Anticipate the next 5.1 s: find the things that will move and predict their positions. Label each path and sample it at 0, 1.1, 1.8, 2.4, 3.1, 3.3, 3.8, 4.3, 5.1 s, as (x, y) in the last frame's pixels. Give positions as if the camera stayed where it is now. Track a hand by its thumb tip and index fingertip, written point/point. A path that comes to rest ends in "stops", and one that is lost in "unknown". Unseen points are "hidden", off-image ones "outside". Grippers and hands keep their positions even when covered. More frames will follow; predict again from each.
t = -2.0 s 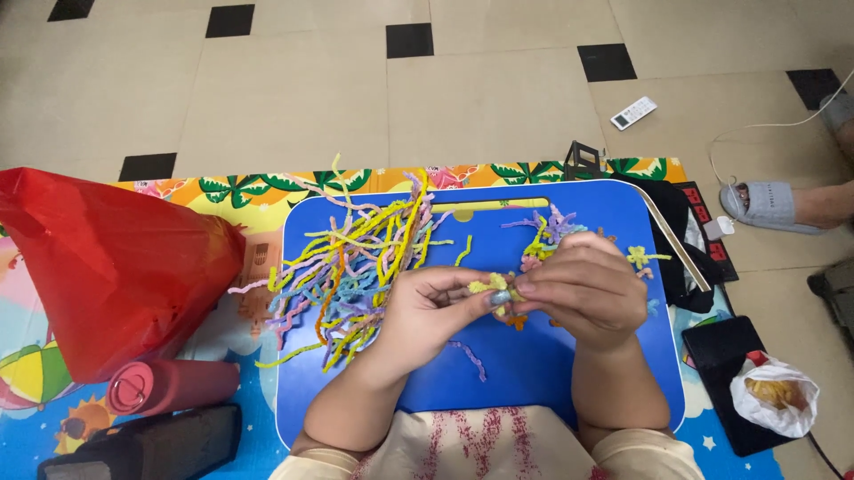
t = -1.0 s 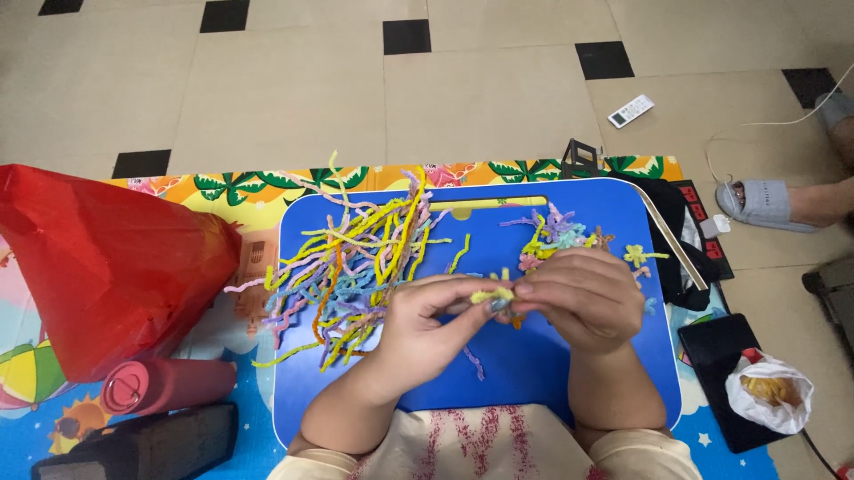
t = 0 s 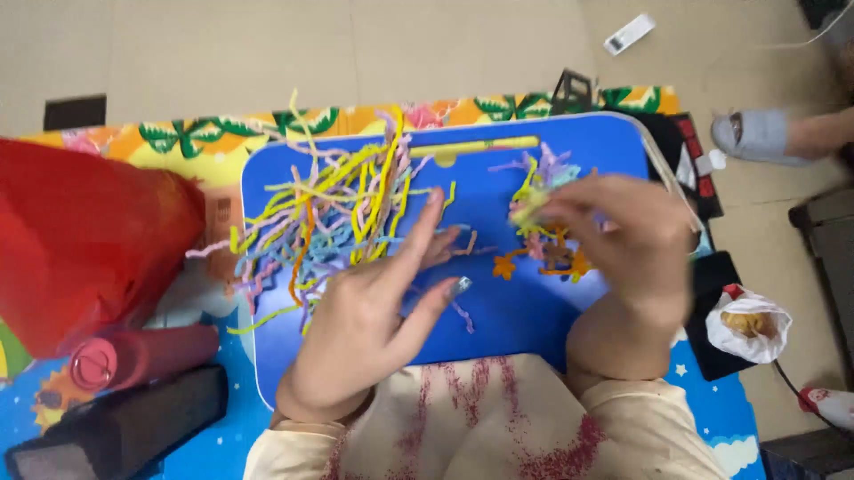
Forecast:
pale yellow pipe-cleaner flower: (532, 205) (560, 203) (560, 203) (560, 203) (560, 203) (560, 203) (560, 203) (560, 203) hidden
purple pipe cleaner: (451, 303) (403, 261) (412, 286) (506, 242) (524, 241) (519, 241) (525, 253) (518, 258) (472, 227)
left hand: (448, 294)/(437, 202) (408, 257)/(399, 296) (341, 381)/(337, 427) (475, 258)/(485, 234) (494, 265)/(504, 268) (493, 267)/(503, 254) (483, 274)/(489, 258) (480, 273)/(484, 262) (463, 211)/(463, 217)
right hand: (550, 209)/(552, 200) (417, 279)/(423, 260) (428, 300)/(440, 293) (537, 245)/(533, 224) (559, 223)/(537, 213) (558, 224)/(531, 217) (548, 253)/(546, 239) (537, 261)/(545, 254) (490, 230)/(486, 233)

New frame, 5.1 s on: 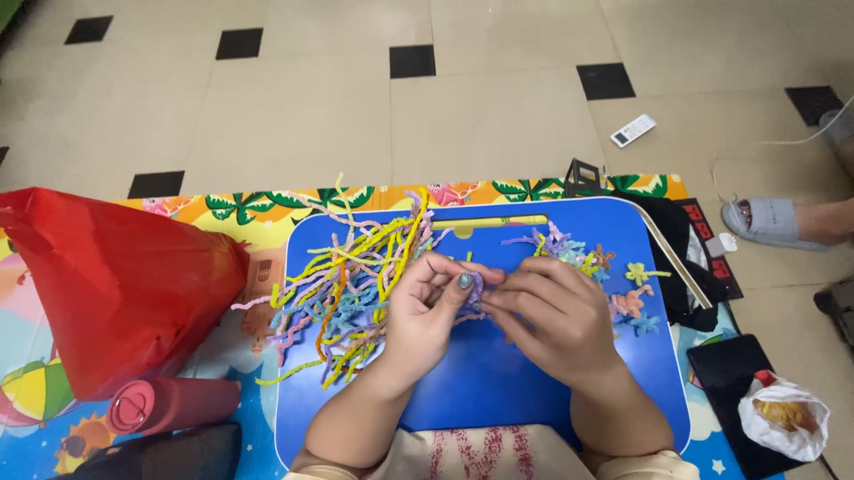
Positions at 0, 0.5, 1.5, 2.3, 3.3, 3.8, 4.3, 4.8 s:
purple pipe cleaner: (476, 288) (470, 272) (495, 273) (489, 294) (544, 240) (578, 273) (507, 280) (500, 287)
left hand: (471, 275)/(471, 280) (461, 258)/(462, 262) (473, 267)/(479, 259) (488, 279)/(492, 275) (487, 292)/(488, 284) (482, 295)/(489, 294) (482, 271)/(480, 273) (470, 271)/(468, 263)
right hand: (494, 292)/(489, 294) (478, 292)/(475, 278) (509, 266)/(507, 265) (514, 254)/(500, 275) (496, 291)/(495, 291) (527, 272)/(514, 272) (498, 285)/(489, 279) (500, 316)/(497, 317)

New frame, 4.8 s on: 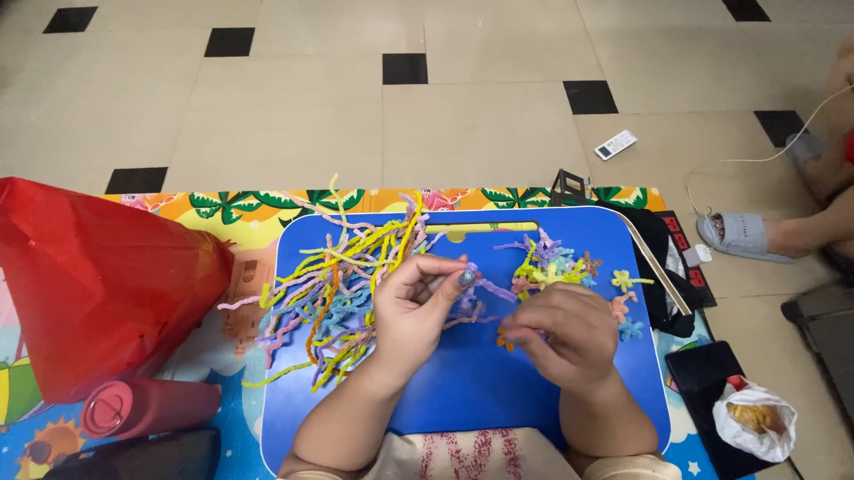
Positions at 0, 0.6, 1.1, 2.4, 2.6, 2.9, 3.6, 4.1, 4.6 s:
purple pipe cleaner: (496, 291) (485, 321) (526, 257) (501, 278) (498, 287) (480, 303) (532, 256) (523, 287) (532, 274)
left hand: (467, 274)/(465, 267) (470, 277)/(443, 228) (489, 284)/(477, 265) (476, 267)/(481, 262) (477, 266)/(480, 261) (484, 275)/(486, 255) (493, 284)/(500, 278) (491, 298)/(492, 281) (489, 312)/(499, 303)
right hand: (498, 317)/(496, 317) (503, 275)/(490, 283) (500, 282)/(498, 286) (493, 285)/(495, 284) (488, 294)/(485, 292) (509, 276)/(495, 286) (502, 282)/(500, 291) (511, 291)/(509, 291) (524, 298)/(514, 290)

